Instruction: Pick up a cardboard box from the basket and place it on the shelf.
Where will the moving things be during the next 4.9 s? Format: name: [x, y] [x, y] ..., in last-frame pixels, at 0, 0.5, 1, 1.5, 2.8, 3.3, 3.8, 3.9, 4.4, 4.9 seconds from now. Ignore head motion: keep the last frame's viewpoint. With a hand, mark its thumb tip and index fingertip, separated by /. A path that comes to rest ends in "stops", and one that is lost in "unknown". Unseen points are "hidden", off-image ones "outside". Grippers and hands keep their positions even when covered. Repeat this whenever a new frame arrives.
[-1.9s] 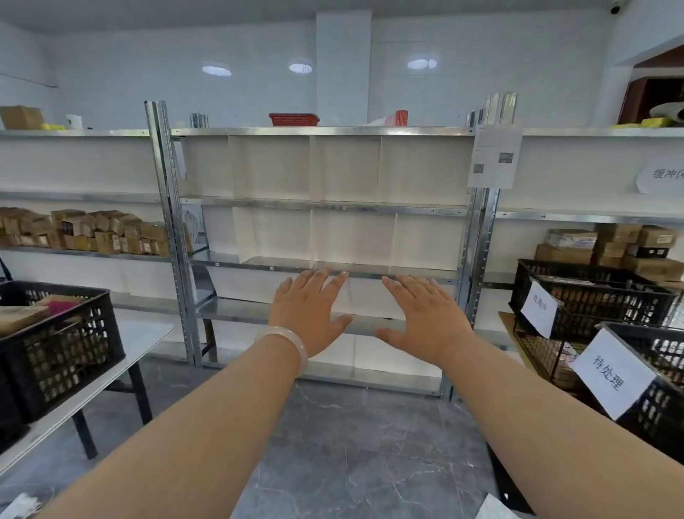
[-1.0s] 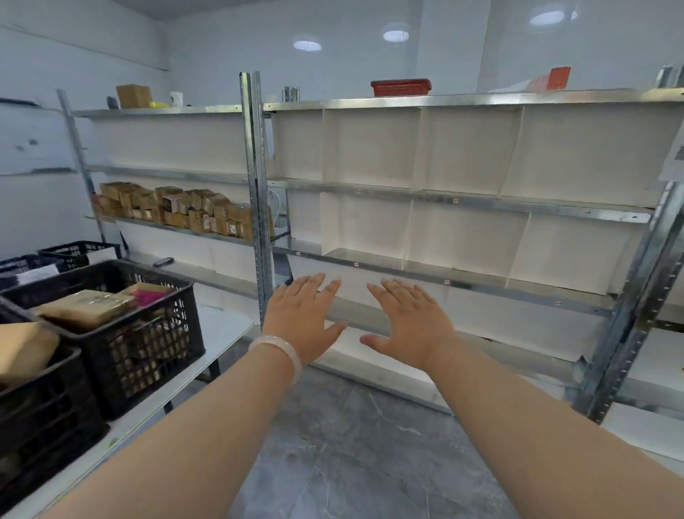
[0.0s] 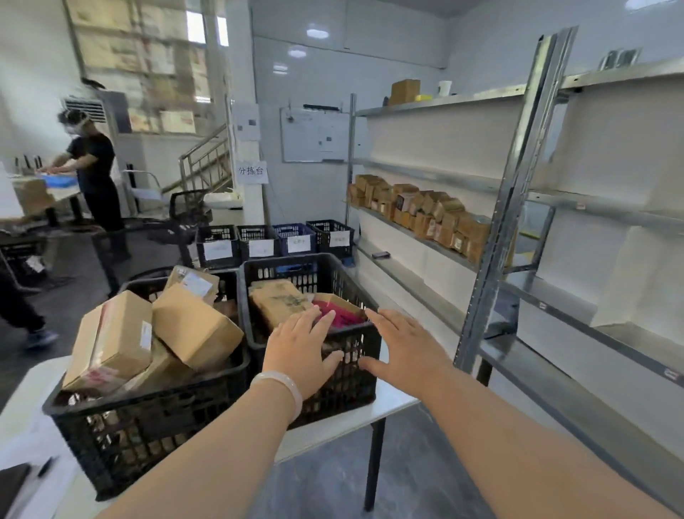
cardboard box with green-printed tape, marked 2-4: [282, 306] [282, 306] [283, 294] [294, 267] [300, 244] [306, 257] [306, 274] [304, 267] [352, 249] [539, 288]
left hand: [344, 346]/[332, 305] [295, 309]/[283, 289] [290, 307]/[269, 294] [296, 269]/[272, 254] [298, 257]/[265, 241] [290, 261]/[249, 250] [303, 275]/[301, 258] [298, 269]/[294, 255] [350, 261]/[332, 230] [533, 318]/[524, 262]
right hand: [357, 352]/[368, 302] [299, 309]/[305, 282] [294, 306]/[304, 290] [316, 264]/[315, 255] [316, 258]/[332, 237] [321, 254]/[343, 245] [315, 254]/[321, 236] [317, 252]/[330, 230] [362, 261]/[382, 234] [549, 307]/[589, 274]

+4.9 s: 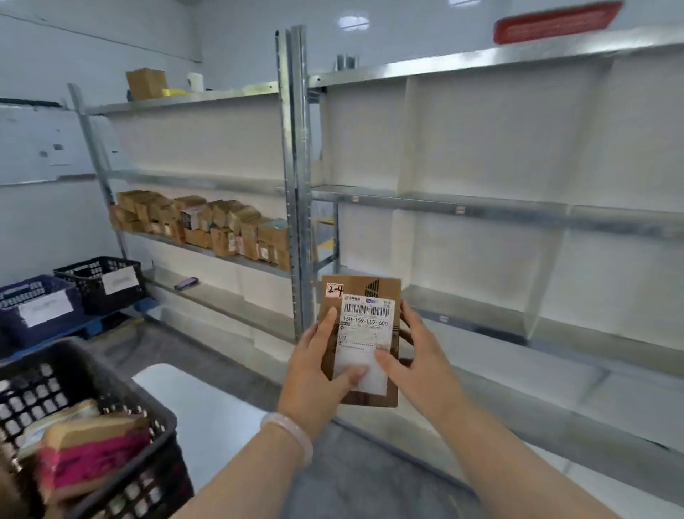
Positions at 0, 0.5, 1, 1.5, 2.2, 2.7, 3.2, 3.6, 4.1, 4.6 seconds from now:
cardboard box with green-printed tape, marked 2-4: [359, 340] [600, 353] outside outside outside outside outside outside outside hidden
left hand: [362, 366]/[334, 306] outside/[669, 313] outside outside outside outside outside outside [671, 389]/[625, 362] [499, 427]/[455, 400]
right hand: [374, 348]/[398, 297] outside outside outside outside outside outside outside outside/[663, 367] [524, 438]/[486, 381]

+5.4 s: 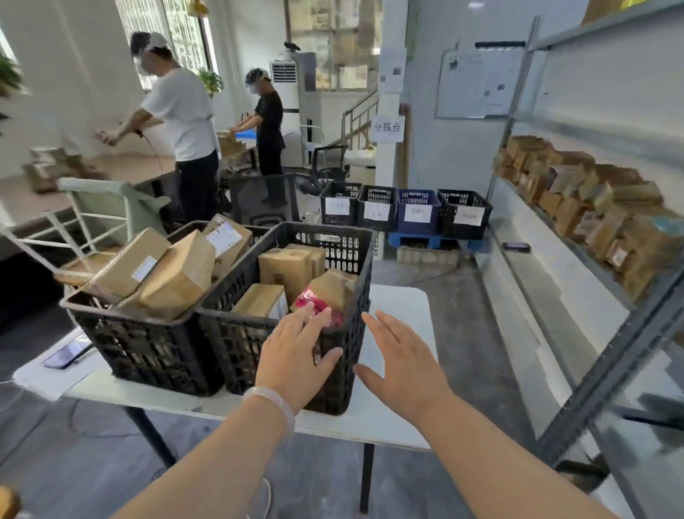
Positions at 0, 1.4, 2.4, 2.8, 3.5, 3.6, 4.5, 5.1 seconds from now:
cardboard box with pink tape, marked 2-3: [325, 297] [310, 239] [291, 220] [295, 218] [292, 254] [289, 251] [346, 215] [591, 356]
left hand: [340, 347]/[328, 308] [292, 237]/[297, 225] [304, 238]/[286, 214] [290, 232]/[281, 221] [299, 261]/[301, 234] [298, 260]/[298, 232] [354, 247]/[344, 199] [578, 407]/[582, 317]
right hand: [354, 360]/[365, 307] [329, 237]/[347, 249] [293, 240]/[302, 220] [303, 234]/[344, 238] [316, 240]/[321, 223] [314, 237]/[319, 220] [372, 243]/[394, 218] [607, 453]/outside

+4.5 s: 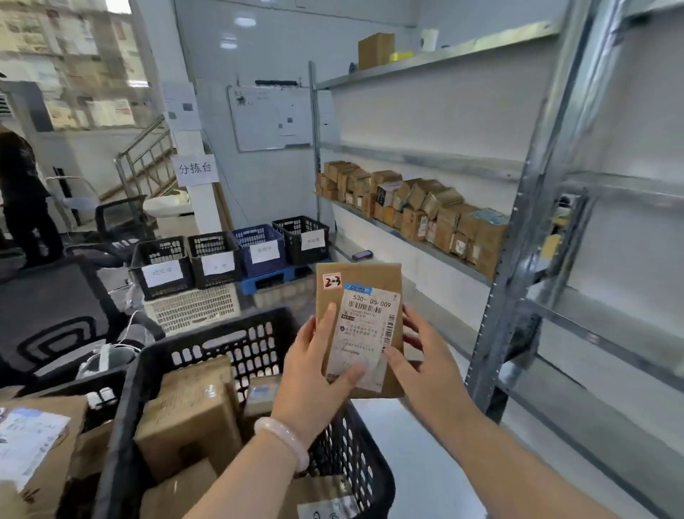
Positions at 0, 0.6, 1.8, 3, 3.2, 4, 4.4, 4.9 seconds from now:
cardboard box with pink tape, marked 2-3: [359, 330] outside outside outside outside hidden hidden hidden
left hand: [363, 362]/[330, 302] outside outside outside outside outside outside [290, 475]/[251, 434]
right hand: [385, 346]/[400, 303] outside unknown

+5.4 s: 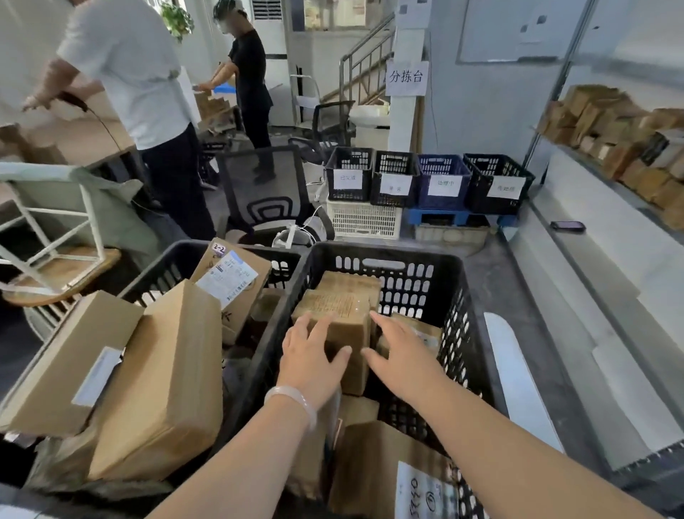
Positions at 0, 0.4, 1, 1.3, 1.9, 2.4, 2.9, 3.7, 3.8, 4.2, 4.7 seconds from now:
plain cardboard box with white label, marked 1-4: [335, 330] [335, 328] [362, 312] [382, 281] [408, 278] [428, 289] [597, 354] hidden hidden hidden hidden
left hand: [347, 342]/[330, 308] [341, 330]/[327, 299] [336, 284]/[320, 267] [350, 270]/[339, 263] [385, 319]/[356, 267] [409, 321]/[378, 260] [569, 391]/[570, 302] unknown
right hand: [360, 347]/[371, 306] [354, 311]/[370, 303] [402, 297]/[401, 298] [431, 286]/[435, 278] [432, 319]/[468, 274] [442, 342]/[494, 285] [606, 431]/outside unknown

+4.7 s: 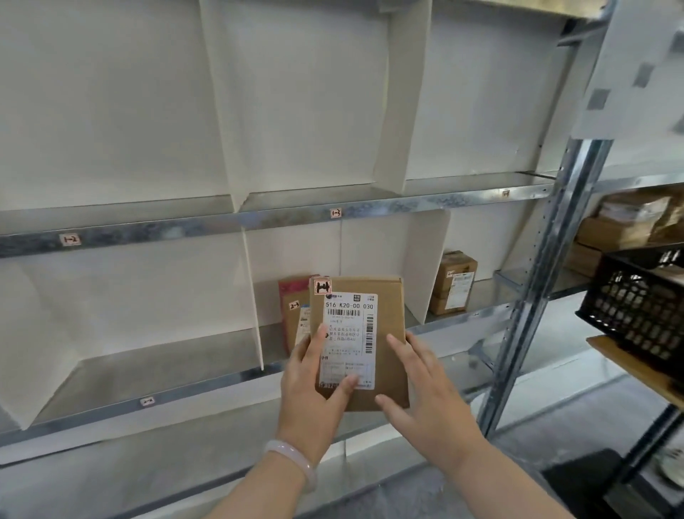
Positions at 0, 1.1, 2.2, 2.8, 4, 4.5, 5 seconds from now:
plain cardboard box with white label, marked 1-4: [358, 342] [305, 315] [528, 152] [490, 141] [503, 140] hidden hidden
left hand: [355, 376]/[324, 323] [298, 357]/[268, 313] [504, 189]/[498, 144] [460, 174]/[459, 137] [418, 214]/[394, 181] [210, 500]/[101, 467] unknown
right hand: [374, 396]/[390, 337] [321, 369]/[324, 316] [525, 216]/[555, 170] [499, 196]/[514, 158] [438, 232]/[434, 190] outside/[207, 417] unknown

